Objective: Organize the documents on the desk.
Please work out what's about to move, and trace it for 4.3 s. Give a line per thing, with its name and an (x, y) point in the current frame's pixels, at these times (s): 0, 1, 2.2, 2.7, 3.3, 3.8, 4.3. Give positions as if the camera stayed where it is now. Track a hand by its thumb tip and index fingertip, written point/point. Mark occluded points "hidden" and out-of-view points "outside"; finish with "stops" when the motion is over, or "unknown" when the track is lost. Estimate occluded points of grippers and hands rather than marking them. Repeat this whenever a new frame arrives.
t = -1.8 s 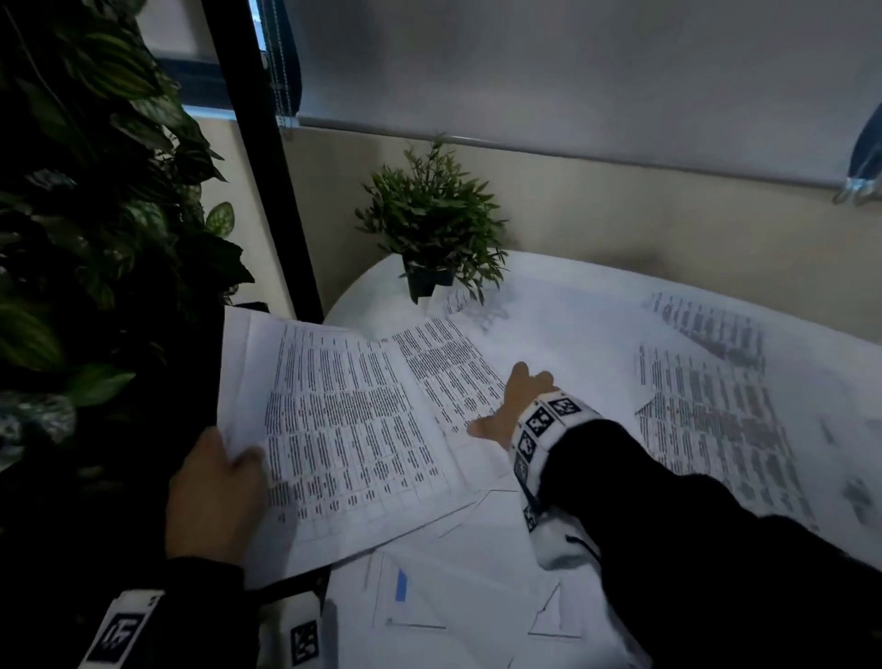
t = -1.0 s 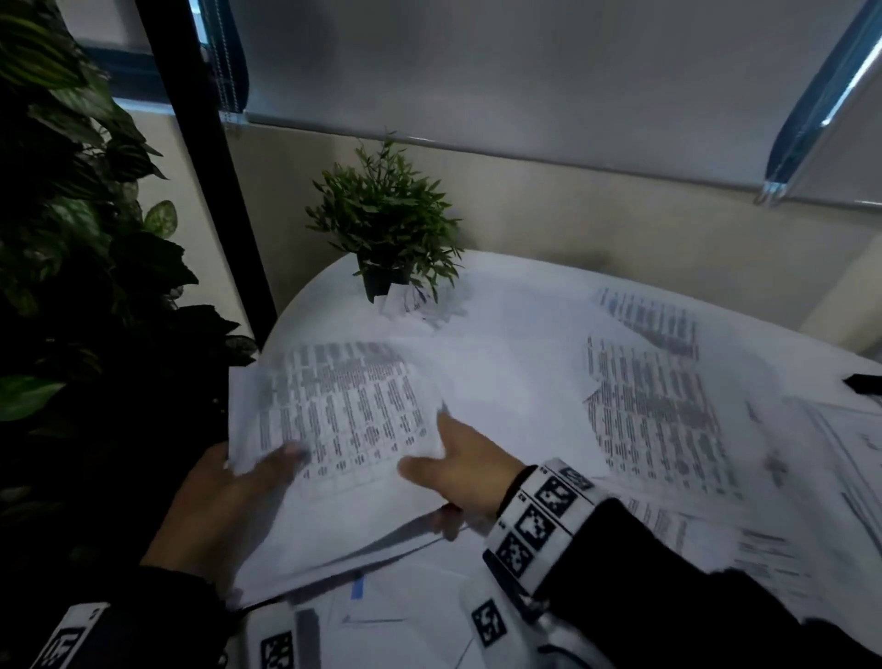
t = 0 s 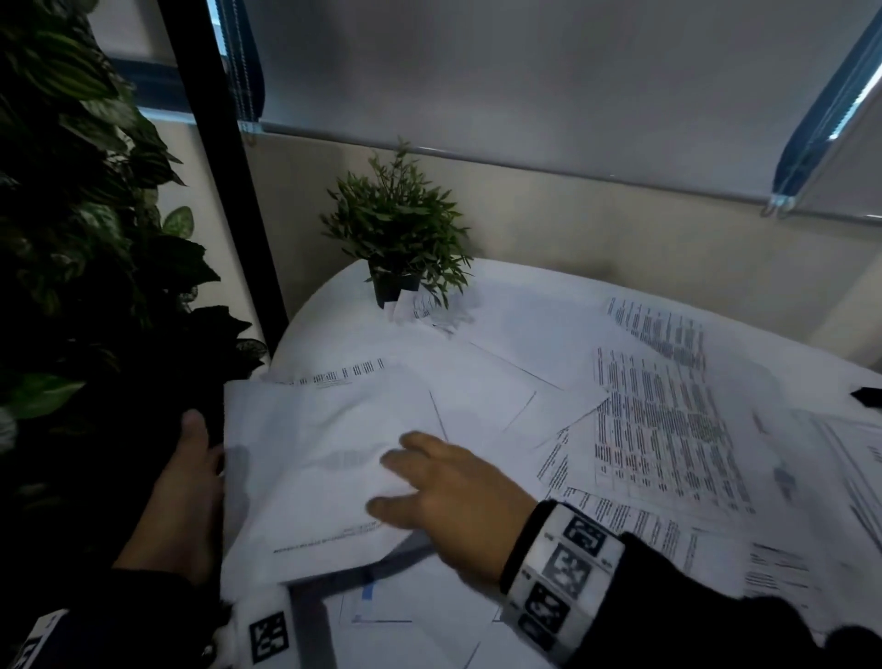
stack of printed papers: (331, 476) (344, 468) (359, 462) (370, 455) (377, 468) (351, 457) (336, 459)
left hand: (219, 414)/(274, 429) (247, 403)/(297, 419) (301, 455)/(268, 400) unknown
right hand: (445, 519)/(391, 511) (318, 512)/(305, 470) (545, 354)/(512, 317) (403, 402)/(425, 337) (450, 392)/(457, 380) (447, 416)/(465, 379) (523, 380)/(519, 370)

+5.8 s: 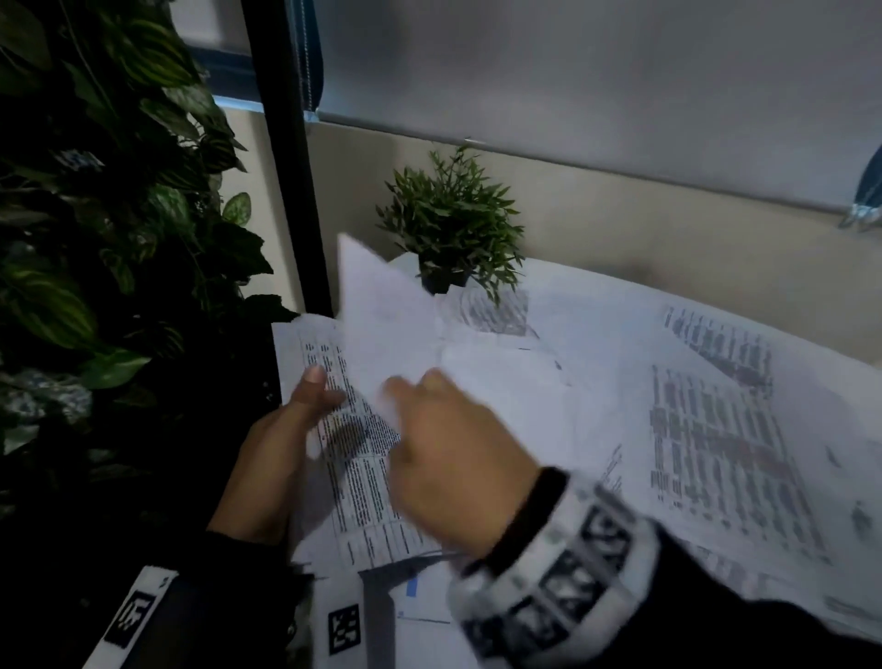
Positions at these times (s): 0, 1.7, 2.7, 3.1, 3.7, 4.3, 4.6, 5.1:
stack of printed papers: hidden hidden (466, 431) (466, 431) (549, 410) (474, 435) (526, 380) (405, 384)

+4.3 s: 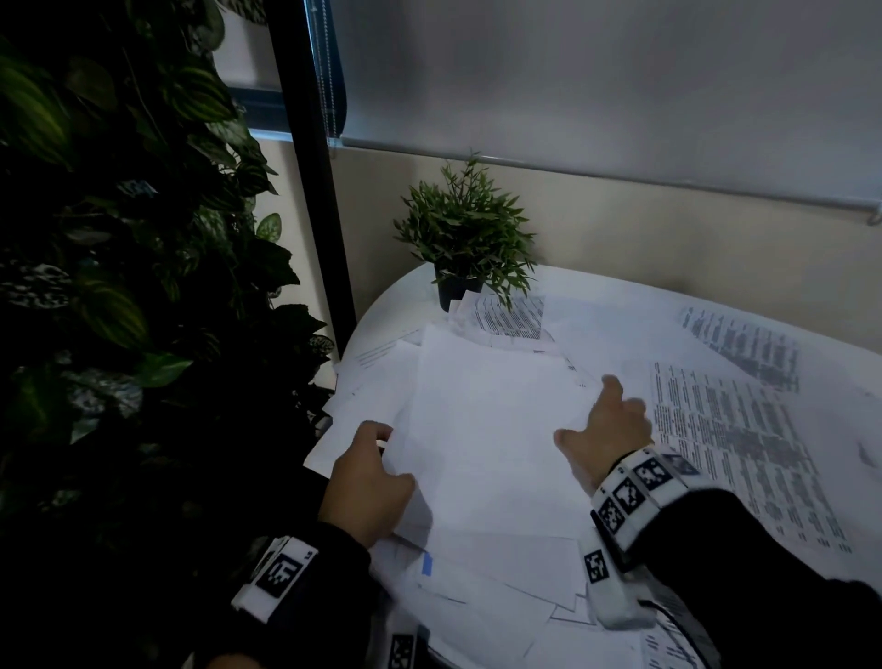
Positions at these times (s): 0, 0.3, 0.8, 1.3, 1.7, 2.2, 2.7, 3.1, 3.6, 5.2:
stack of printed papers: (489, 435) (536, 377) (421, 384) (392, 457) (408, 461) (354, 448) (363, 428) (458, 343) (517, 338) hidden
left hand: (411, 469)/(399, 436) (562, 485)/(571, 460) (386, 402)/(375, 366) (303, 426)/(293, 410) (323, 436)/(336, 394) (308, 435)/(303, 401) (278, 403)/(291, 370) (423, 359)/(425, 359) (398, 343)/(381, 288) unknown
right hand: (558, 430)/(604, 382) (511, 401)/(517, 386) (491, 373)/(487, 352) (514, 407)/(524, 375) (615, 324)/(570, 312) (421, 432)/(452, 386) (568, 368)/(574, 379) (366, 440)/(352, 413) (631, 371)/(643, 331) unknown

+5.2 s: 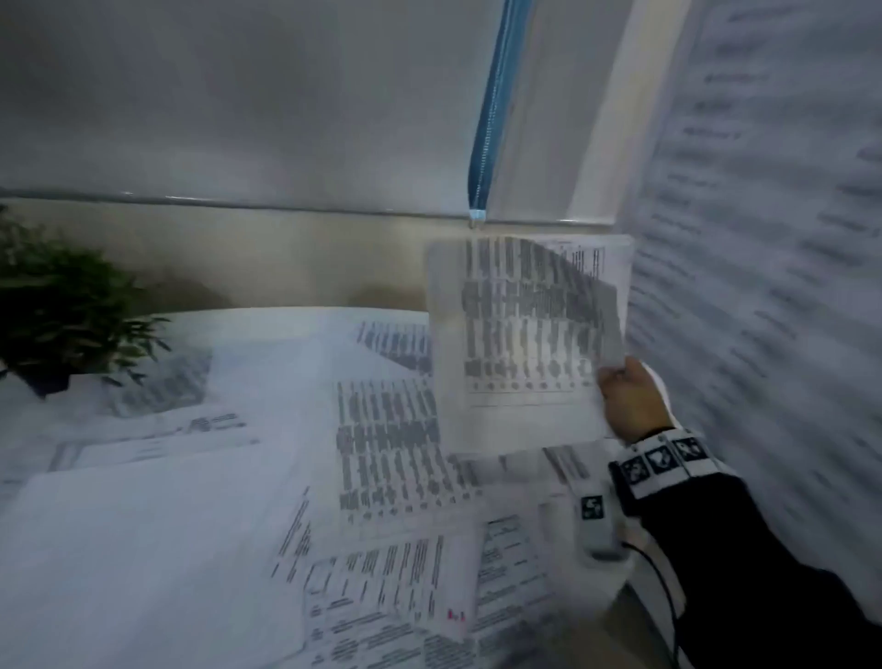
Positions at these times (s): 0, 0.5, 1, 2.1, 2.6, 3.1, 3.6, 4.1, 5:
stack of printed papers: hidden hidden (184, 563) outside (70, 624) (76, 626) (22, 600) (124, 639) (77, 626)
sheet printed with a table: (400, 448) (400, 448) (400, 448) (400, 448) (400, 448) (354, 465) outside outside hidden

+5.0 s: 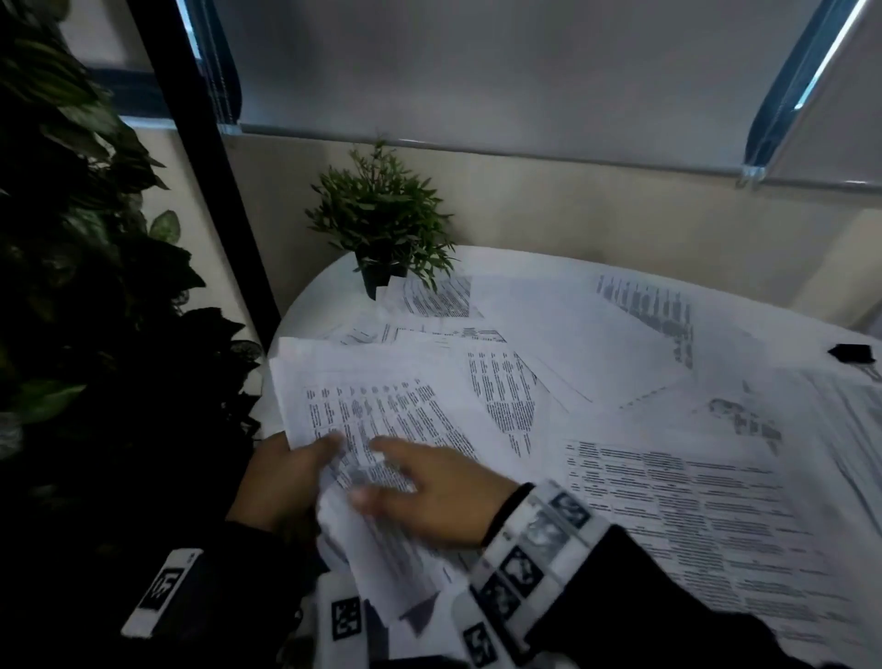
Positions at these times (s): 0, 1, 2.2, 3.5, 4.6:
stack of printed papers: (386, 448) (490, 402) (455, 459) (434, 378) hidden
left hand: (342, 432)/(349, 424) (345, 385)/(359, 372) (382, 394)/(375, 370) (353, 365)/(354, 321) unknown
right hand: (343, 497)/(362, 435) (589, 389)/(594, 361) (517, 411)/(509, 386) (527, 427)/(536, 361) unknown

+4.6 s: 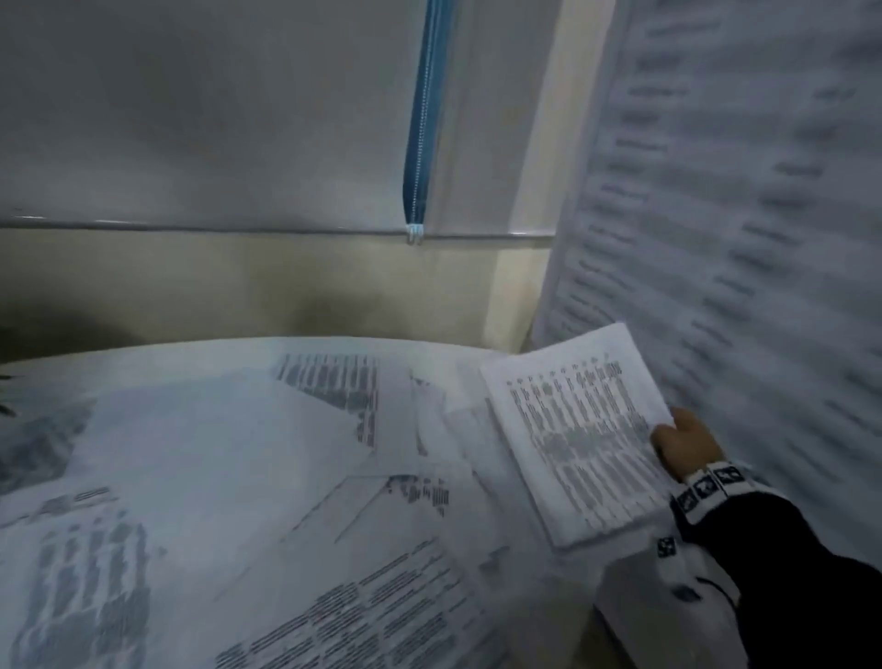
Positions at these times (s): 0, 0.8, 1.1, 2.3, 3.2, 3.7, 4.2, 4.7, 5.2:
stack of printed papers: (365, 607) (365, 607) (365, 607) outside outside outside outside outside outside
white title page sheets: (207, 469) (207, 469) (207, 469) (207, 469) outside outside outside outside hidden

